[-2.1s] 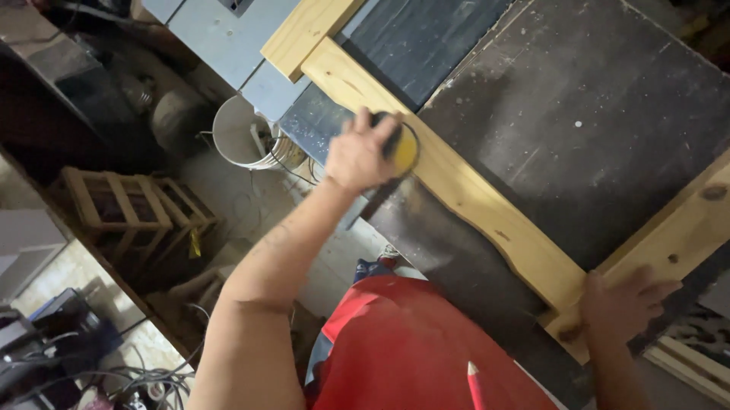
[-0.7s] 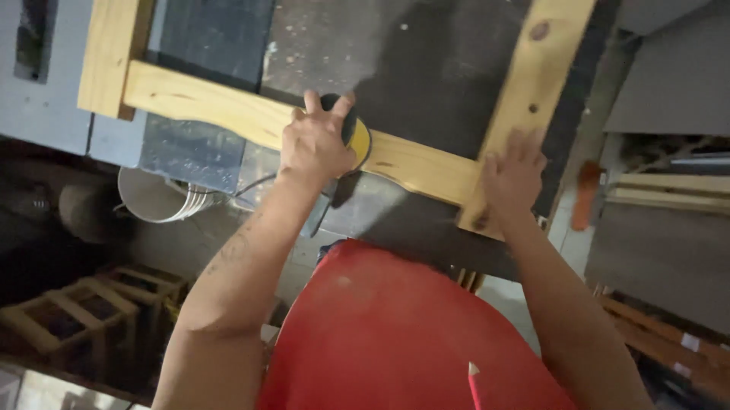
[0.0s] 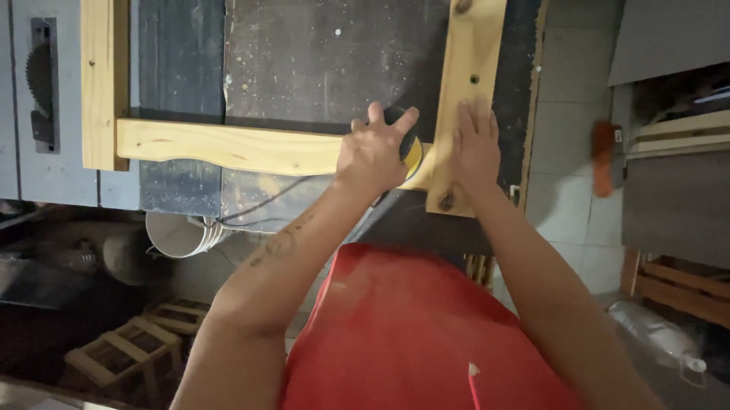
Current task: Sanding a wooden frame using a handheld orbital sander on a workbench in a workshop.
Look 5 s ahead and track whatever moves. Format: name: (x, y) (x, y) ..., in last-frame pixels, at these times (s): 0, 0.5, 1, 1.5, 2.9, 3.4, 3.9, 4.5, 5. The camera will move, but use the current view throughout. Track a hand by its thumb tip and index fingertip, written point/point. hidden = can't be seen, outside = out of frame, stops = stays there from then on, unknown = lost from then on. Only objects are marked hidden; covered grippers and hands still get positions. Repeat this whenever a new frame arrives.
yellow and black orbital sander: (399, 155) (407, 155) (409, 165) (408, 168) (331, 152) (371, 166) (228, 155) (206, 141) (324, 141)
pine wooden frame: (274, 151) (278, 152) (281, 154) (281, 153) (264, 152) (274, 155) (289, 156) (269, 153) (257, 153)
left hand: (396, 164)/(410, 116) (400, 166)/(420, 118) (401, 182)/(417, 131) (402, 183)/(415, 133) (329, 152)/(320, 113) (371, 168)/(380, 123) (223, 148)/(211, 110) (199, 134)/(178, 100) (321, 143)/(330, 99)
right hand: (459, 130)/(464, 101) (457, 133)/(461, 104) (455, 134)/(458, 105) (456, 132)/(460, 104) (453, 133)/(459, 106) (440, 139)/(463, 105) (437, 143)/(458, 105) (436, 137)/(454, 105) (444, 134)/(455, 107)

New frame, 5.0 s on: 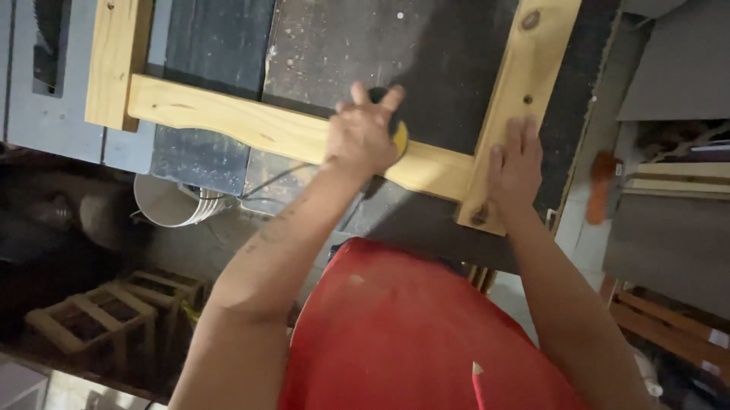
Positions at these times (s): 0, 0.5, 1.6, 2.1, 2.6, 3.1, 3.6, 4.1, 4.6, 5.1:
yellow and black orbital sander: (386, 137) (387, 159) (161, 108) (209, 103) (341, 137) (427, 155) (429, 166) (460, 165) (458, 172) (404, 171)
pine wooden frame: (297, 134) (299, 136) (323, 139) (306, 135) (276, 122) (304, 134) stops
left hand: (384, 139)/(400, 94) (400, 168)/(430, 127) (145, 96)/(126, 51) (207, 89)/(186, 54) (341, 141)/(344, 95) (427, 163)/(445, 118) (425, 181)/(446, 138) (454, 178)/(480, 133) (454, 196)/(478, 150) (399, 187)/(415, 142)
right hand: (497, 147)/(514, 122) (482, 156)/(517, 119) (467, 155)/(512, 112) (487, 151)/(513, 120) (499, 142)/(516, 117) (504, 145)/(513, 120) (504, 146)/(511, 120) (507, 144)/(513, 117) (504, 144)/(510, 118) (500, 144)/(511, 120)

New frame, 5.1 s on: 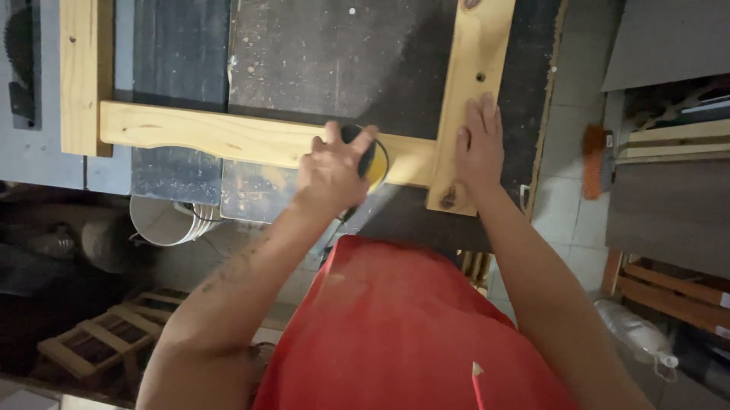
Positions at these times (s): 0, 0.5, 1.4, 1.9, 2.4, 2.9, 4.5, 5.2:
yellow and black orbital sander: (364, 164) (269, 148) (174, 134) (111, 124) (83, 162) outside (65, 346) (72, 346)
pine wooden frame: (265, 141) (306, 146) (283, 144) (295, 140) (259, 137) (263, 141) outside (199, 150)
left hand: (361, 181)/(371, 134) (268, 145)/(249, 102) (163, 122)/(154, 79) (91, 111)/(78, 65) (80, 165)/(22, 119) outside (69, 348)/(29, 331) (87, 349)/(49, 332)
right hand: (464, 128)/(471, 102) (458, 128)/(472, 100) (436, 137)/(461, 105) (421, 133)/(487, 125) (445, 122)/(482, 131) (482, 96)/(462, 103) unknown

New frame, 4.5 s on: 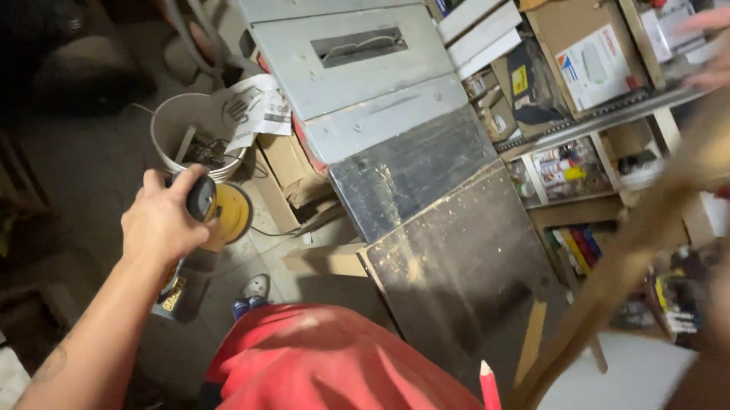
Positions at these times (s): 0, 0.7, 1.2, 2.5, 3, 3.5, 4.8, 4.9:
yellow and black orbital sander: (210, 216) (214, 224) (326, 159) (429, 93) (398, 123) (387, 119) (455, 77) (456, 78)
pine wooden frame: (622, 251) (406, 217) (416, 235) (454, 266) (454, 272) (451, 270) (441, 254) (441, 255)
left hand: (215, 224)/(202, 170) (227, 243)/(208, 188) (336, 178)/(328, 127) (436, 84)/(449, 73) (401, 124)/(418, 99) (392, 119)/(405, 90) (472, 63)/(469, 58) (471, 64)/(468, 59)
right hand: outside (374, 122)/(384, 138) (386, 179)/(402, 162) (395, 219)/(413, 197) (399, 216)/(422, 194) (398, 216)/(422, 194) (386, 220)/(408, 196) (387, 220)/(408, 196)

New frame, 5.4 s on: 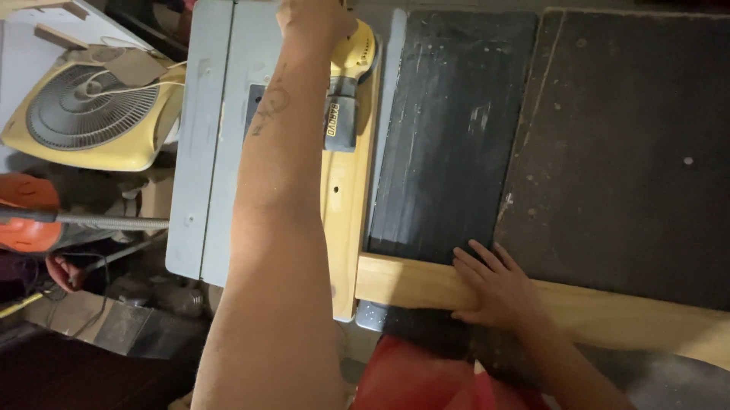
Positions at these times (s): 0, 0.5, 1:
yellow and black orbital sander: (348, 63) (341, 137) (342, 233)
left hand: (342, 25)/(329, 18) (338, 116)/(323, 77) (351, 229)/(324, 178)

